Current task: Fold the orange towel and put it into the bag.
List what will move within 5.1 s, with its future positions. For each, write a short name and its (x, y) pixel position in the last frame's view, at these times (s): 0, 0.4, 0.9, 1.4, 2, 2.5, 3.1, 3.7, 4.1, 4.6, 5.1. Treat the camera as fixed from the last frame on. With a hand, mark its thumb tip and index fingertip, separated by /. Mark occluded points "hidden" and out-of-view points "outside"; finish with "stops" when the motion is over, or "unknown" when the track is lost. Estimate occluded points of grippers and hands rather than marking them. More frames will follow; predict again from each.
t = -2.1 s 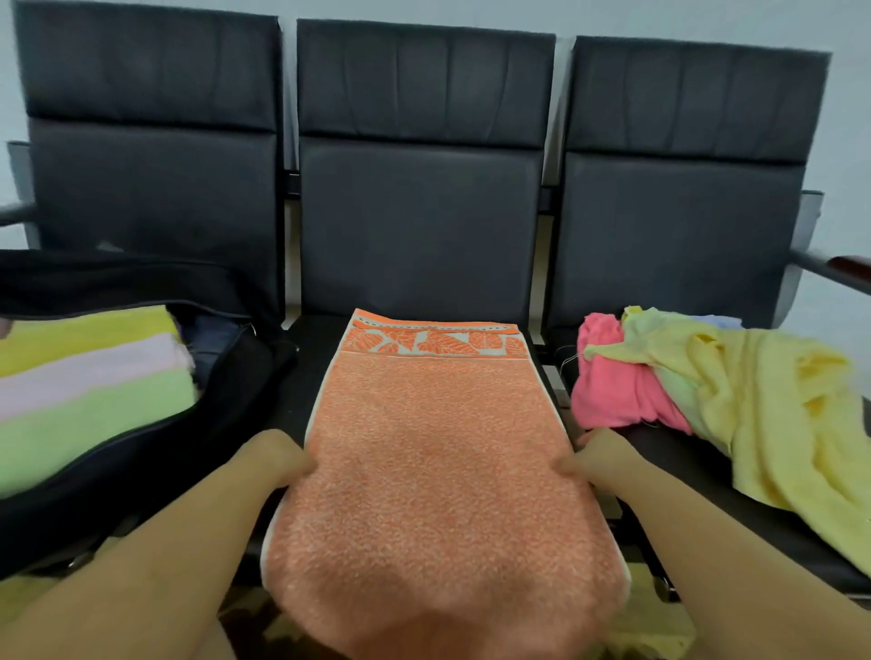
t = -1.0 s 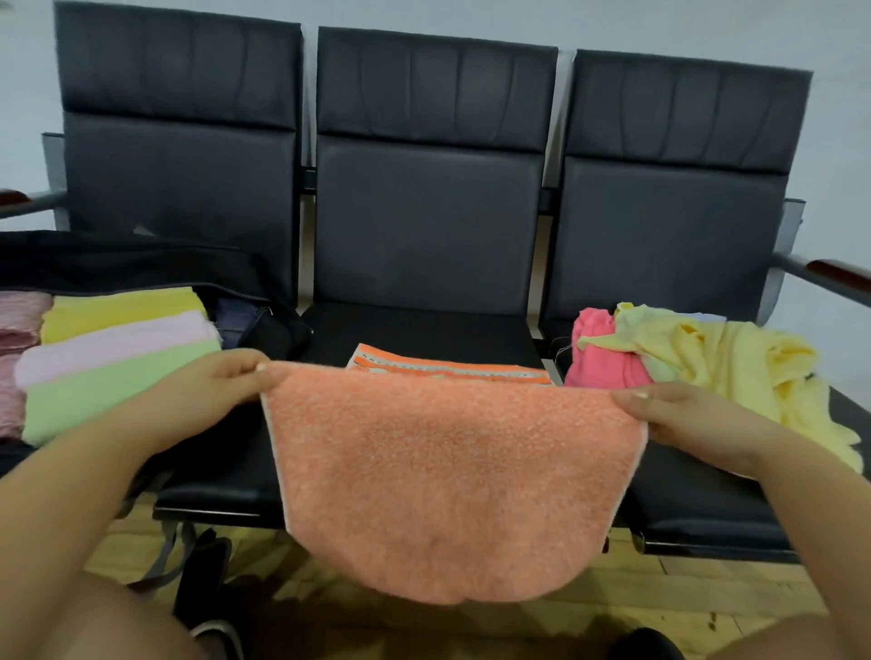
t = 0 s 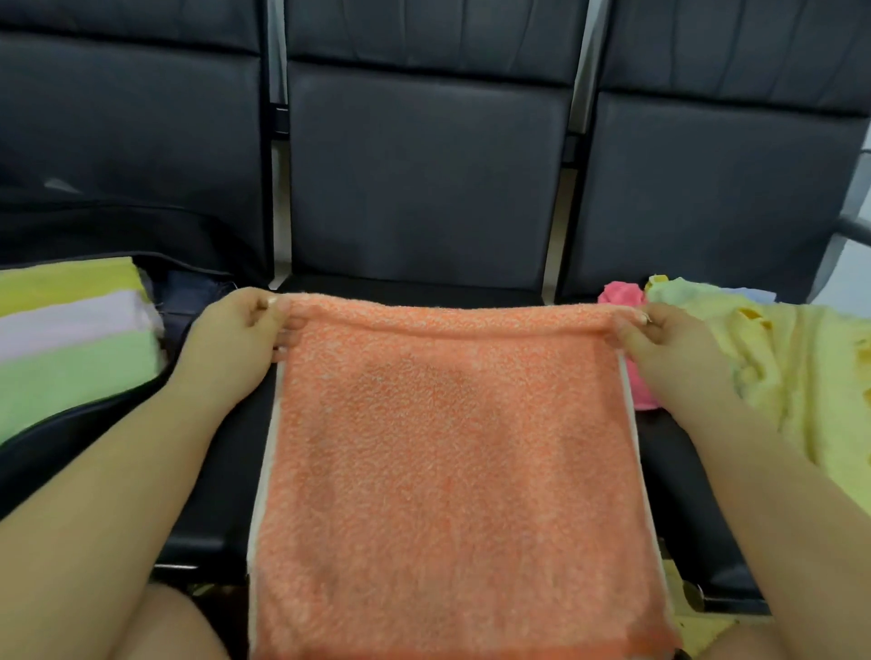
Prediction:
orange patterned towel: (456, 476) (446, 450) (435, 411) (436, 411) (436, 419) (437, 422) (439, 416) (430, 438) (437, 477) (431, 389) (425, 428)
left hand: (284, 299)/(295, 311) (373, 410)/(347, 355) (349, 400)/(318, 362) (308, 440)/(270, 451) (270, 448)/(285, 454) (260, 490)/(234, 499) (268, 459)/(276, 443) outside (274, 328)/(287, 325) (297, 283)/(311, 278) (267, 458)/(265, 473)
right hand: (620, 311)/(617, 330) (511, 404)/(538, 334) (495, 427)/(524, 374) (574, 464)/(595, 470) (590, 456)/(578, 447) (593, 497)/(615, 496) (613, 486)/(597, 480) (842, 79)/(828, 83) (595, 338)/(590, 331) (589, 307)/(578, 294) (573, 462)/(579, 479)

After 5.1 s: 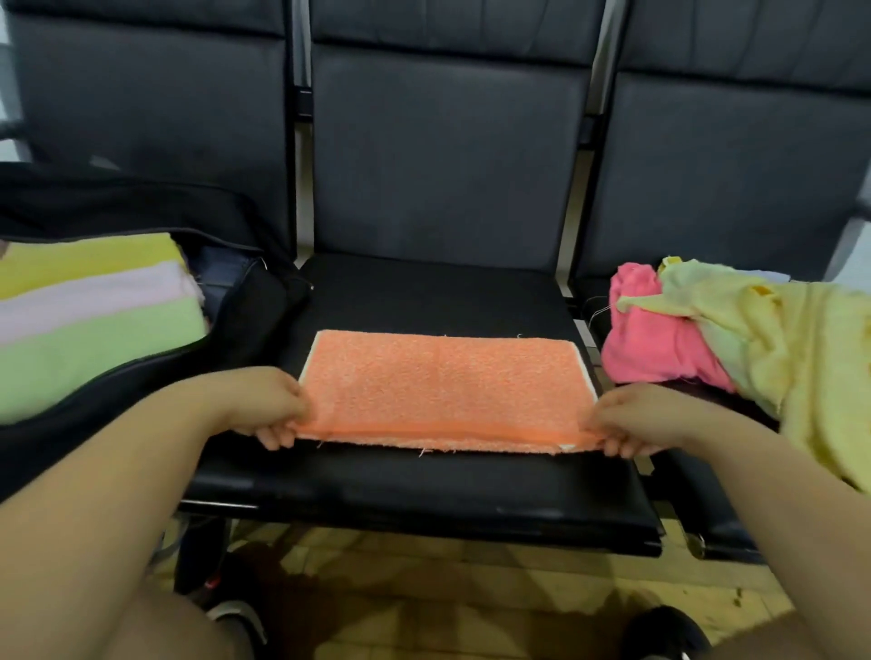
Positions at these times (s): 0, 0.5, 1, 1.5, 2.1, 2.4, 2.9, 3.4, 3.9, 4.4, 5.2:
orange patterned towel: (446, 392) (444, 392) (445, 394) (448, 386) (408, 413) (392, 439) (455, 392) (480, 407) (488, 426) (488, 422) (497, 388)
left hand: (302, 414)/(301, 428) (432, 390)/(429, 345) (404, 358)/(365, 324) (330, 408)/(309, 399) (293, 446)/(266, 458) (254, 464)/(255, 435) (416, 276)/(415, 262) (455, 351)/(437, 367) (442, 392)/(400, 399) (451, 484)/(453, 419) (446, 334)/(434, 353)
right hand: (585, 424)/(590, 439) (465, 381)/(471, 349) (491, 362)/(528, 331) (330, 418)/(336, 403) (266, 481)/(302, 472) (316, 422)/(346, 420) (512, 371)/(527, 385) (563, 373)/(572, 378) (507, 396)/(500, 369) (524, 465)/(499, 425) (542, 360)/(550, 380)

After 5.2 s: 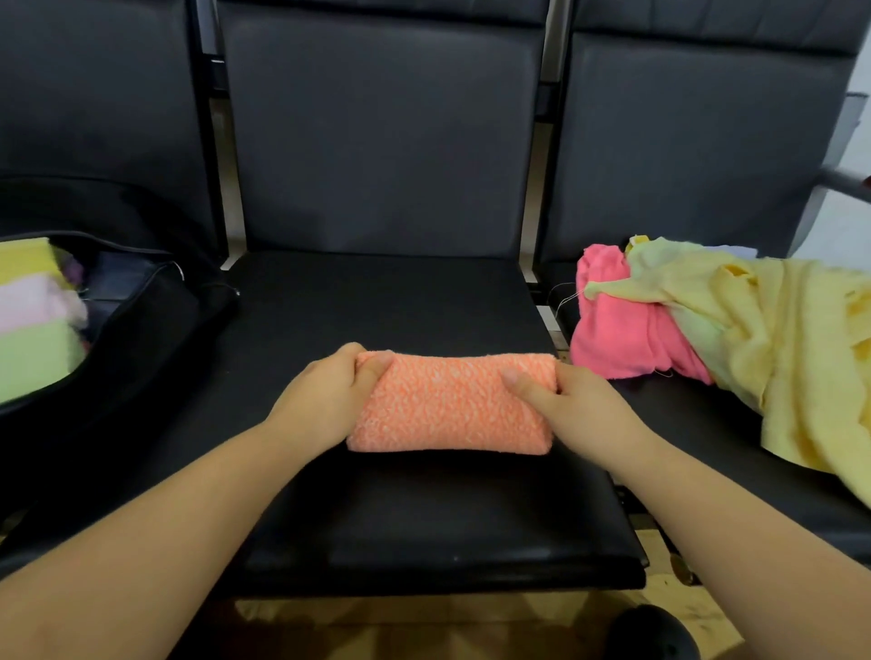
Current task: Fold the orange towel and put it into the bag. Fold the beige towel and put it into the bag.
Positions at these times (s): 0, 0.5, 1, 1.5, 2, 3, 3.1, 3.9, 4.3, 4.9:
orange patterned towel: (453, 403) (455, 414) (436, 427) (333, 409) outside outside outside outside outside outside
left hand: (388, 345)/(378, 367) (428, 364)/(382, 377) (414, 347)/(372, 352) (329, 345)/(283, 310) outside outside outside outside outside outside
right hand: (502, 370)/(513, 390) (511, 376)/(512, 371) (496, 397)/(493, 397) (270, 420)/(288, 338) outside outside outside outside outside outside

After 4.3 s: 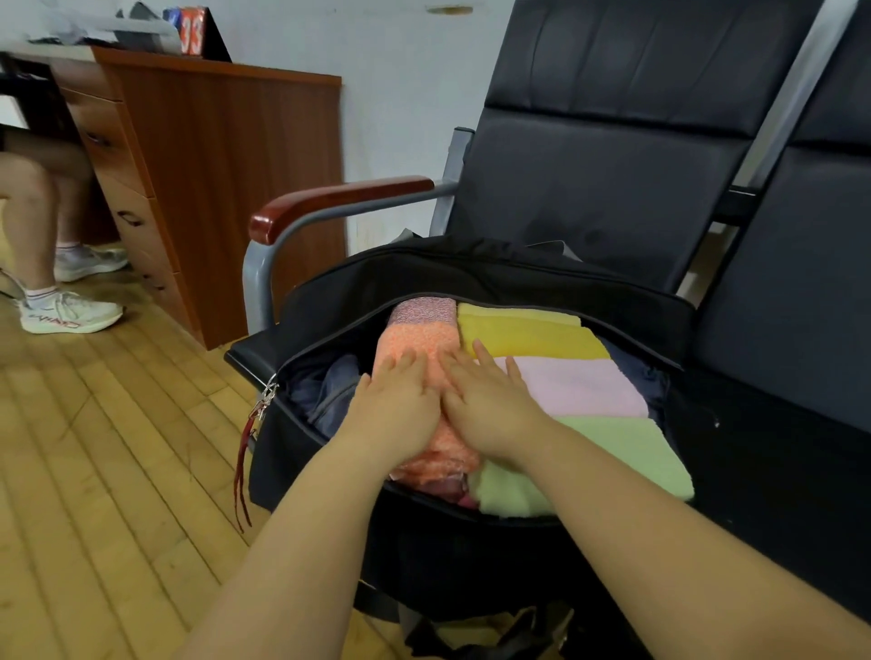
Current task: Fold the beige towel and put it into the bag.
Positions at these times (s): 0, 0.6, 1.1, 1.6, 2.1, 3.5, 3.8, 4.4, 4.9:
orange patterned towel: (425, 401) (440, 378) stops
left hand: (427, 377)/(420, 338) (568, 411)/(557, 362) outside outside unknown
right hand: (443, 382)/(440, 344) (601, 447)/(612, 389) outside unknown

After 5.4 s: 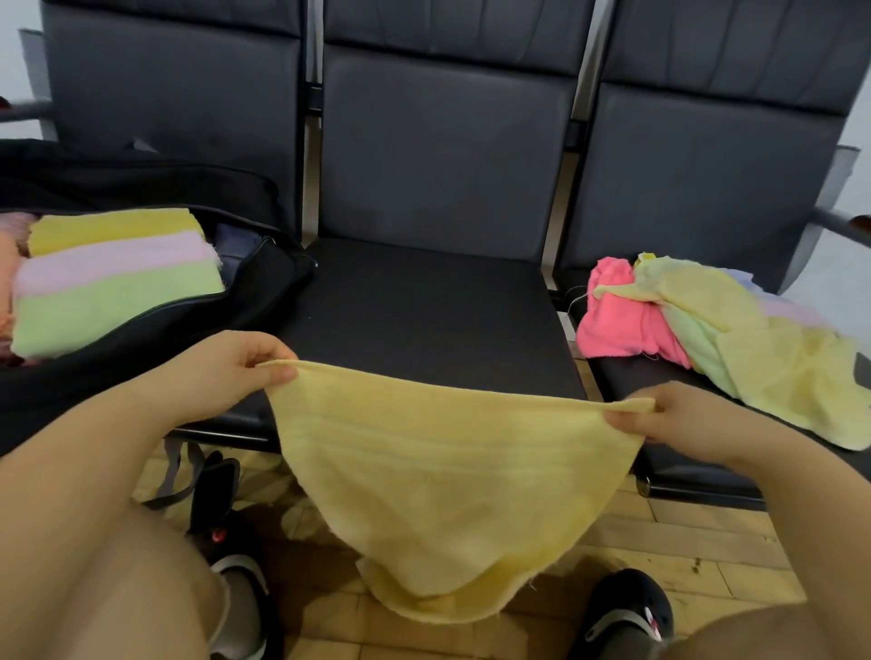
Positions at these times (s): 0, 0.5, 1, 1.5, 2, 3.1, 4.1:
pale yellow-beige towel: (449, 483) (451, 452) (448, 421) (446, 379) (447, 342) (446, 378) (449, 419)
left hand: (297, 372)/(303, 379) (303, 308)/(285, 320) (350, 297)/(337, 281) (412, 315)/(379, 288) (415, 271)/(393, 254) (356, 356)/(323, 362) (321, 416)/(336, 380)
right hand: (597, 417)/(604, 435) (604, 343)/(599, 357) (533, 341)/(543, 322) (490, 324)/(509, 303) (488, 277)/(504, 267) (551, 367)/(575, 352) (602, 455)/(576, 428)

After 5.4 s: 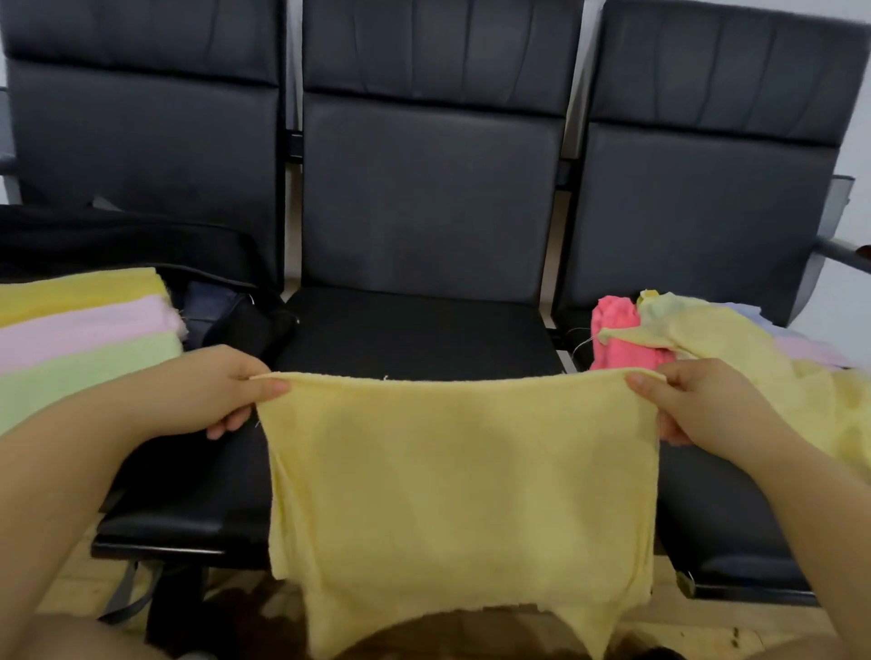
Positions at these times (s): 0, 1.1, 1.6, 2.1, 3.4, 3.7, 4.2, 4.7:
pale yellow-beige towel: (463, 497) (434, 408) (437, 408) (439, 407) (442, 412) (447, 408) (442, 419) (449, 399)
left hand: (289, 381)/(257, 416) (361, 399)/(333, 365) (300, 413)/(288, 425) (294, 396)/(299, 415) (349, 458)/(319, 454) (306, 388)/(299, 397) (286, 479)/(265, 485) (245, 317)/(256, 309)
right hand: (628, 373)/(655, 415) (505, 412)/(529, 362) (590, 461)/(595, 451) (561, 439)/(585, 443) (606, 484)/(611, 487) (625, 421)/(628, 421) (604, 504)/(610, 498) (663, 349)/(660, 353)

